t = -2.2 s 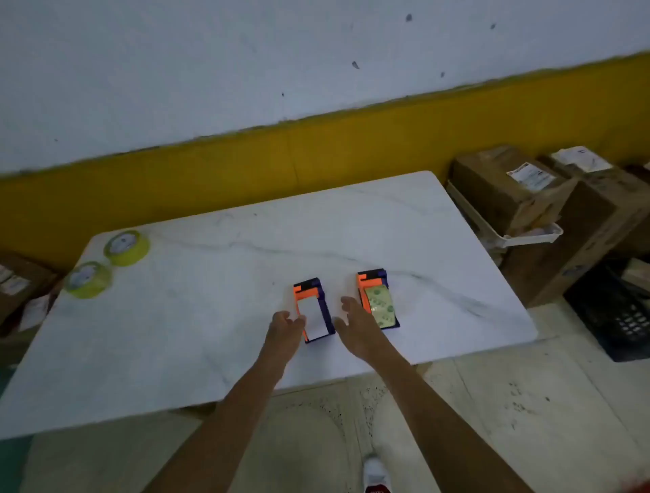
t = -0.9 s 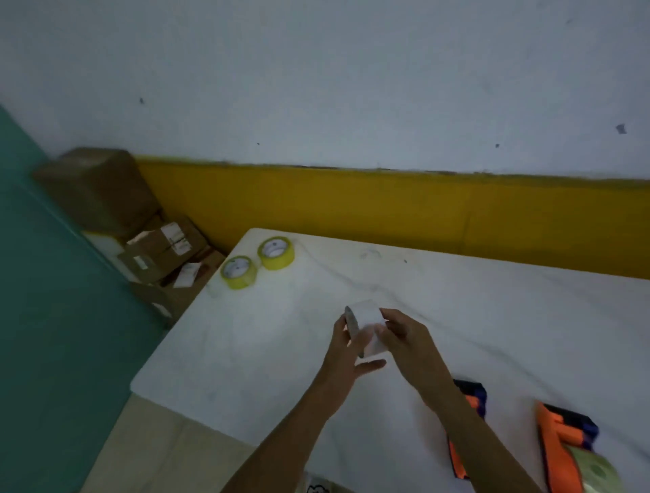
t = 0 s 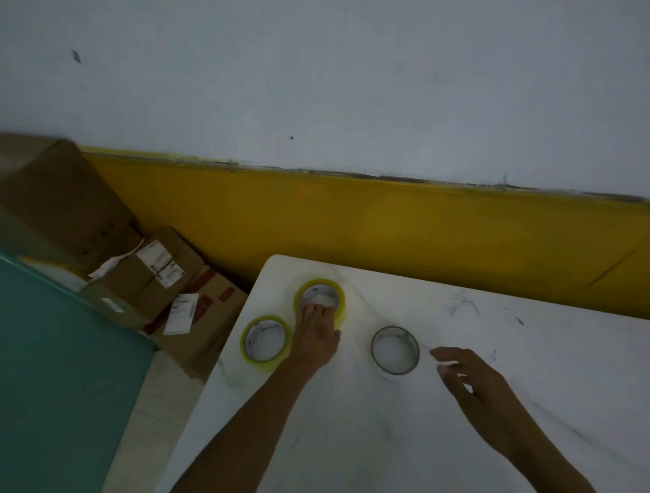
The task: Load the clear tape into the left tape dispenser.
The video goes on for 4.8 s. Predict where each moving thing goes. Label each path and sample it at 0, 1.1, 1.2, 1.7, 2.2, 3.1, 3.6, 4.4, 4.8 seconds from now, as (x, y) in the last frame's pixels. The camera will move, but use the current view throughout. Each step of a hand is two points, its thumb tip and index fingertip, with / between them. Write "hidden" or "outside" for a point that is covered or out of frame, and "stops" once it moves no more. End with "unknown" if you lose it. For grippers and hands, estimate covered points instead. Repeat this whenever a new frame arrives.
yellow tape roll: (320, 302) outside outside outside outside outside outside outside outside
left hand: (336, 333)/(327, 309) outside outside outside outside outside outside outside outside
right hand: (440, 369)/(430, 354) outside outside outside outside outside outside outside outside

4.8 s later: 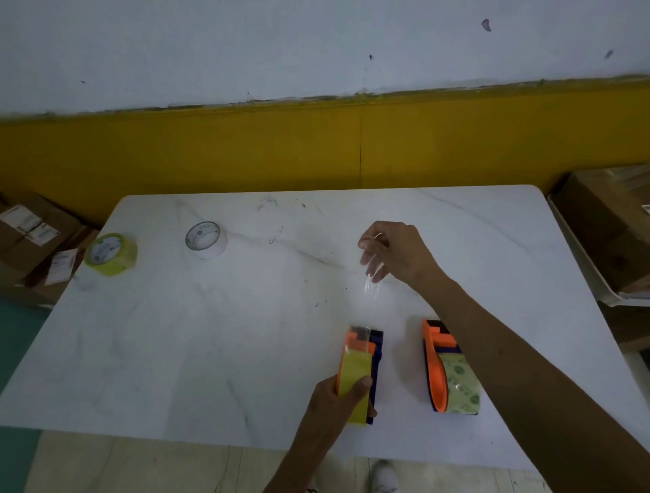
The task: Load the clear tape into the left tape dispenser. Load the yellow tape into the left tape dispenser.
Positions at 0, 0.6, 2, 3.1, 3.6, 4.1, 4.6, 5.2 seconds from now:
orange and blue tape dispenser: (361, 370) (355, 358) (376, 291) (369, 346) stops
orange and blue tape dispenser: (445, 364) (445, 364) (445, 364) (445, 364) (445, 364) (445, 364) (449, 361) (457, 376)
green-patterned clear tape roll: (460, 382) (460, 382) (460, 382) (460, 382) (460, 382) (460, 382) (459, 386) (496, 375)
yellow tape roll: (354, 386) (344, 378) (359, 336) (367, 364) stops
left hand: (366, 377)/(368, 391) (348, 366)/(354, 386) (382, 327)/(374, 341) (363, 318)/(332, 323) (248, 289)/(230, 269) (395, 320)/(391, 297) (454, 380)/(449, 383) (453, 358)/(453, 361)
right hand: (368, 248)/(362, 251) (394, 242)/(387, 246) (374, 267)/(356, 277) (387, 346)/(396, 371) (281, 270)/(302, 247) (418, 302)/(440, 291) (463, 390)/(477, 383) (500, 374)/(511, 363)

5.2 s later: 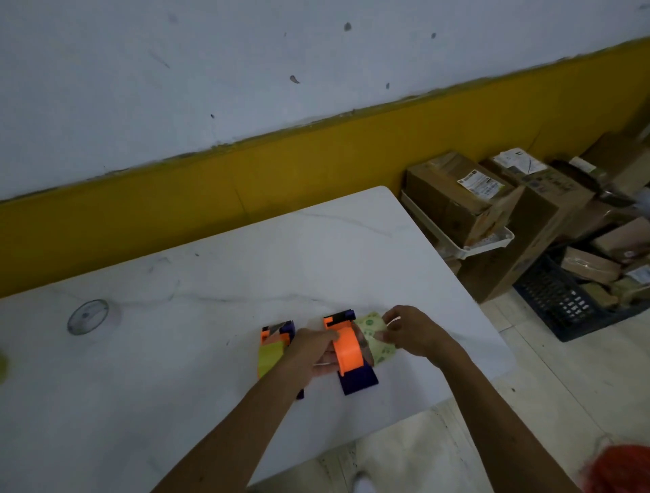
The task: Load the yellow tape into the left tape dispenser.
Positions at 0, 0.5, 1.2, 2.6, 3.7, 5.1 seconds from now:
orange and blue tape dispenser: (349, 353) (343, 354) (343, 354) (343, 354) (365, 351) (354, 362)
green-patterned clear tape roll: (375, 338) (270, 276) (18, 373) (35, 378) stops
yellow tape roll: (3, 366) (3, 366) (3, 366) (284, 283) (358, 346) (365, 378)
left hand: (340, 338)/(342, 341) (255, 286)/(261, 290) (44, 379)/(3, 359) (273, 292)/(274, 294) (357, 328)/(367, 336) (374, 362)/(373, 378)
right hand: (374, 336)/(383, 325) (274, 264)/(276, 259) (32, 336)/(40, 330) (281, 249)/(273, 252) (352, 308)/(354, 323) (331, 269)/(333, 270)

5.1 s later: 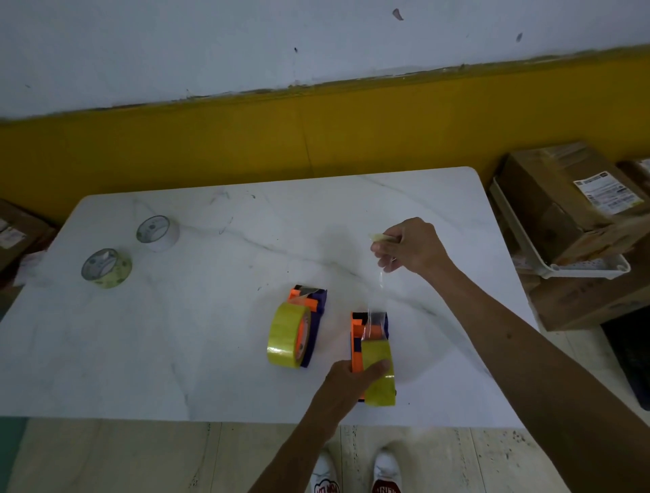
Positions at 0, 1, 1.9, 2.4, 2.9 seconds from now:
orange and blue tape dispenser: (370, 353) (394, 318) (369, 321) (376, 328) (375, 334)
yellow tape roll: (378, 372) (389, 342) (376, 337) (379, 342) (376, 346)
left hand: (391, 363)/(386, 377) (394, 334)/(405, 351) (386, 322)/(389, 339) (394, 322)/(382, 337) (310, 330)/(271, 305)
right hand: (374, 249)/(377, 250) (398, 283)/(389, 274) (375, 315)/(368, 332) (392, 305)/(390, 322) (405, 311)/(405, 312)

